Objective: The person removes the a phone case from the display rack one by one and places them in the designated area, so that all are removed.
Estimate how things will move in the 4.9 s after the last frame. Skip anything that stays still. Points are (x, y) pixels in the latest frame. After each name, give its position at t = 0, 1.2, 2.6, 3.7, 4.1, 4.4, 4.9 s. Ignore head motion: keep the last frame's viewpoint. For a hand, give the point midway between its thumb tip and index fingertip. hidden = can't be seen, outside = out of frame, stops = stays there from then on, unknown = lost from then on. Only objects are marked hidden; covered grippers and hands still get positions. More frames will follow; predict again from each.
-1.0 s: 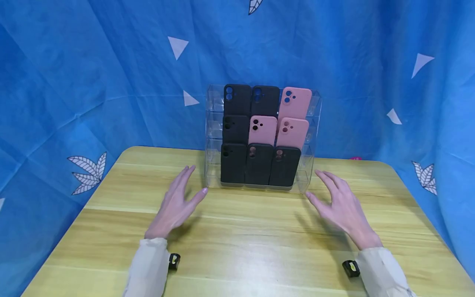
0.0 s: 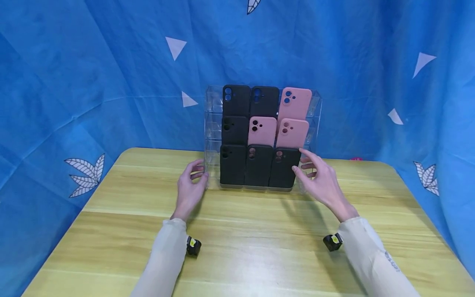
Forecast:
black phone case: (284, 167) (282, 168) (278, 170) (254, 202) (249, 204) (246, 206) (242, 209)
right hand: (297, 158) (295, 157) (293, 156) (266, 183) (262, 185) (259, 186) (251, 189)

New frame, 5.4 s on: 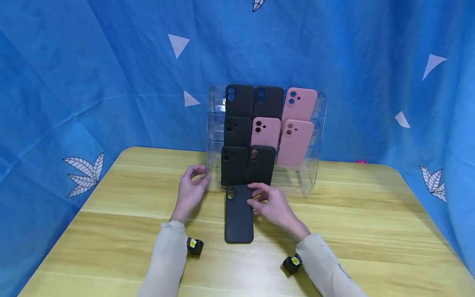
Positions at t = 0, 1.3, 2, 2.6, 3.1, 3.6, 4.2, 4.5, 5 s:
black phone case: (239, 214) (229, 218) stops
right hand: (249, 193) (243, 197) (259, 182) (271, 169) (273, 166) (274, 167) (275, 166) (276, 165) (280, 164)

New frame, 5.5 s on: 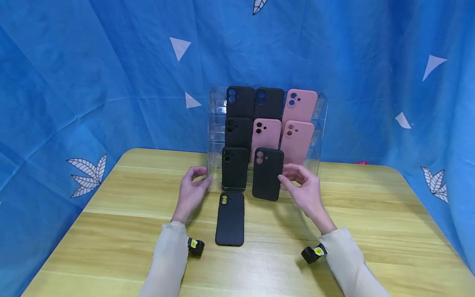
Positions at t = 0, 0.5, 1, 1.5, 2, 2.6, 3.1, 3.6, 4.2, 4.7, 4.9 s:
black phone case: (267, 174) (265, 187) (264, 199) (265, 209) (264, 217) (261, 220) stops
right hand: (282, 172) (280, 183) (279, 194) (278, 199) (276, 204) (273, 208) (270, 207) (269, 205) (268, 196) (265, 184) (262, 179)

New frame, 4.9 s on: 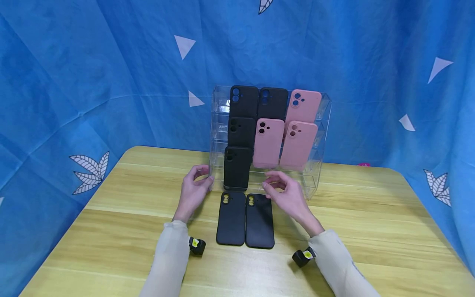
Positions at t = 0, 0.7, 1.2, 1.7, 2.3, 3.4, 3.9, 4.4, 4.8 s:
black phone case: (237, 167) (237, 167) (237, 167) (237, 167) (239, 166) (253, 169) (263, 178) (269, 185) (275, 191)
right hand: (265, 179) (256, 169) (252, 166) (249, 166) (251, 165) (266, 165) (278, 170) (284, 174) (291, 179)

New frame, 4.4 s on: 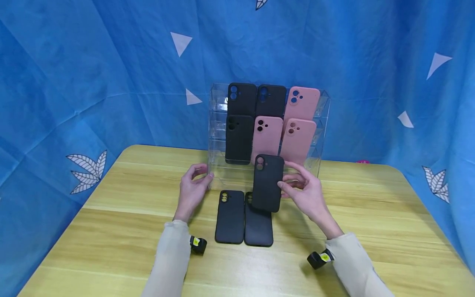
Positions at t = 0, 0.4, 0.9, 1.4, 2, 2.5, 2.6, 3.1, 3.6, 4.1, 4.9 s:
black phone case: (267, 183) (274, 189) (283, 199) (289, 210) (287, 218) (286, 221) stops
right hand: (283, 172) (289, 177) (297, 184) (302, 194) (298, 201) (296, 205) (295, 205) (296, 206) (299, 196) (305, 183) (314, 155)

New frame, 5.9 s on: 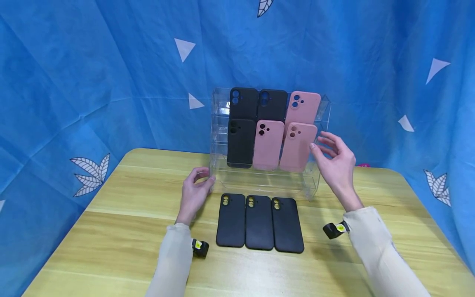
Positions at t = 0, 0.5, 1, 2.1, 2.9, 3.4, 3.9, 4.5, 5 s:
pink phone case: (298, 147) (298, 147) (298, 148) (298, 148) (303, 140) (308, 152) (311, 171) (315, 188) (318, 206)
right hand: (316, 139) (314, 133) (314, 133) (313, 136) (322, 132) (328, 144) (332, 163) (333, 178) (333, 190)

